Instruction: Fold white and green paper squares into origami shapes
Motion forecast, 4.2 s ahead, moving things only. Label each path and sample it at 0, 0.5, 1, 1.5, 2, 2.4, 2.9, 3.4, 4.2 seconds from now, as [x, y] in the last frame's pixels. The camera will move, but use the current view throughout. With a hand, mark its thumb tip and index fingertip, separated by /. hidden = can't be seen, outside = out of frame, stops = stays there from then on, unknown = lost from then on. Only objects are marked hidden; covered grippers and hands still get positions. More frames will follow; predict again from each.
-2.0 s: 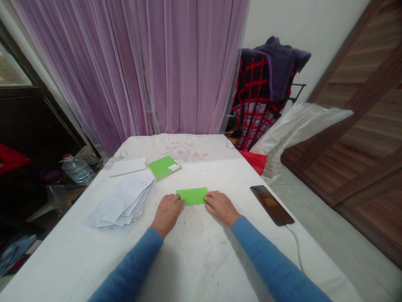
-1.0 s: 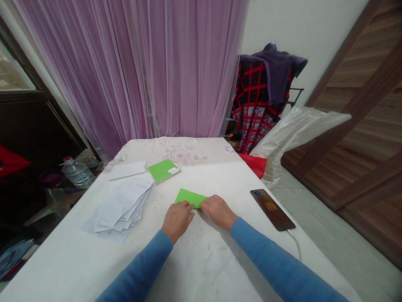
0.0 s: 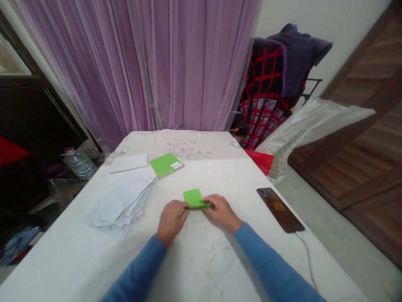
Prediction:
folded green paper: [195, 200] [197, 210] [196, 206] [197, 202] [195, 198] stops
left hand: [187, 211]/[189, 209] [184, 213]/[190, 212] [181, 210]/[188, 204] [188, 207]/[191, 206] [186, 207]/[187, 206] [184, 201]/[183, 192] [200, 213]/[199, 202] [199, 215]/[198, 202] [191, 227]/[191, 206]
right hand: [207, 209]/[202, 206] [197, 199]/[194, 191] [197, 192]/[196, 190] [206, 187]/[199, 183] [203, 205]/[203, 208] [202, 197]/[203, 203] [202, 197]/[203, 203] [202, 197]/[202, 198] [200, 212]/[201, 199]

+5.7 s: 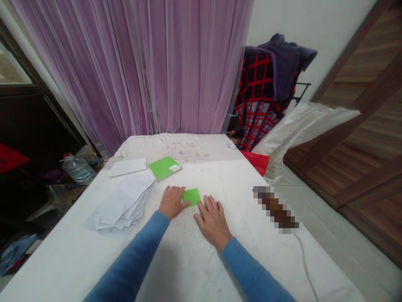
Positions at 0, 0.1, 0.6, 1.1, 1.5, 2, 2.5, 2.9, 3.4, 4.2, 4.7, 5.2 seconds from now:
folded green paper: [192, 196] [191, 196] [191, 198] [197, 203] [199, 202] [199, 203] [203, 195] [204, 189] [198, 204] stops
left hand: [189, 201]/[185, 190] [190, 201]/[185, 191] [182, 196]/[182, 196] [204, 221]/[202, 220] [196, 213]/[198, 209] [200, 215]/[201, 208] [196, 210]/[197, 202] [196, 197]/[195, 192] [189, 198]/[193, 195] [193, 211]/[200, 201] stops
right hand: [196, 214]/[198, 202] [196, 215]/[198, 202] [200, 212]/[199, 200] [207, 203]/[205, 199] [211, 201]/[204, 195] [208, 198]/[207, 191] [214, 193]/[215, 190] [207, 202]/[210, 203] [210, 200]/[211, 193] [210, 203]/[206, 203] [206, 208]/[203, 209] [205, 209]/[202, 210]

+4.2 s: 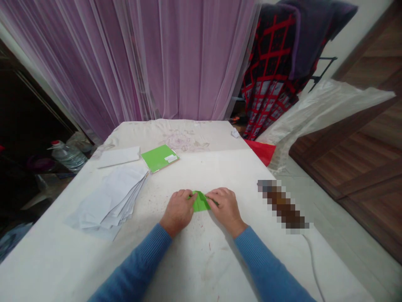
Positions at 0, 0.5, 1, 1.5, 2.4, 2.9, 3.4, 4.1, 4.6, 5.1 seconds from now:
right hand: [209, 198]/[205, 198] [204, 204]/[201, 205] [203, 204]/[200, 205] [203, 204]/[200, 205] [213, 207]/[204, 203] [211, 207]/[204, 204] [208, 207]/[203, 202] [208, 207]/[204, 202] [207, 206]/[203, 202] [217, 203]/[212, 199]

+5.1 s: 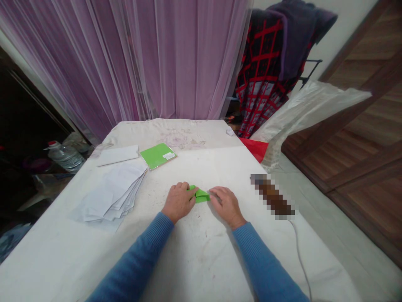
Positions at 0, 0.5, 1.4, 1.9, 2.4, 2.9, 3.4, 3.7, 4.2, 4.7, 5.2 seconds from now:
right hand: [213, 196]/[208, 192] [213, 194]/[207, 194] [210, 197]/[204, 197] [206, 197]/[202, 198] [205, 197]/[202, 199] [217, 196]/[211, 196] [208, 197]/[204, 197] [210, 197]/[205, 197] [210, 195]/[204, 195] [215, 194]/[209, 191] [214, 197]/[207, 196]

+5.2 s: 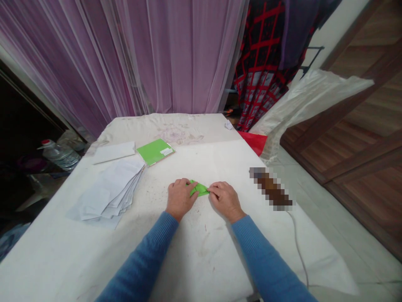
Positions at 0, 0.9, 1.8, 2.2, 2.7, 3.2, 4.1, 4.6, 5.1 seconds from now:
right hand: [213, 192]/[206, 191] [203, 200]/[200, 188] [202, 200]/[201, 186] [212, 191]/[206, 186] [211, 188]/[207, 190] [208, 190]/[204, 190] [205, 191]/[203, 193] [205, 194]/[201, 192] [202, 198]/[199, 187]

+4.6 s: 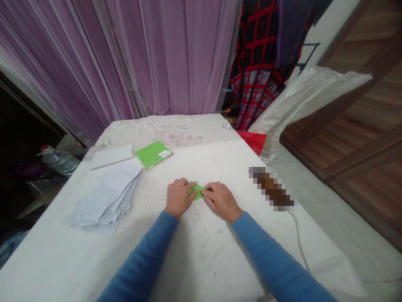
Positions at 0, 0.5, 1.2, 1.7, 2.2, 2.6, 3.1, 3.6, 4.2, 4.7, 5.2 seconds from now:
folded green paper: [197, 191] [197, 191] [197, 191] [198, 192] [196, 192] [189, 192] [186, 193] [189, 192] stops
left hand: [196, 190]/[195, 183] [195, 187]/[193, 179] [194, 182]/[190, 176] [192, 182]/[190, 176] [190, 180]/[189, 174] [180, 188]/[177, 185] [179, 189]/[176, 185] [182, 191]/[186, 188] [182, 194]/[187, 191] stops
right hand: [205, 196]/[201, 195] [202, 200]/[199, 189] [201, 202]/[201, 187] [209, 203]/[209, 188] [208, 203]/[209, 188] [207, 201]/[207, 188] [194, 201]/[193, 195] [197, 202]/[192, 193] stops

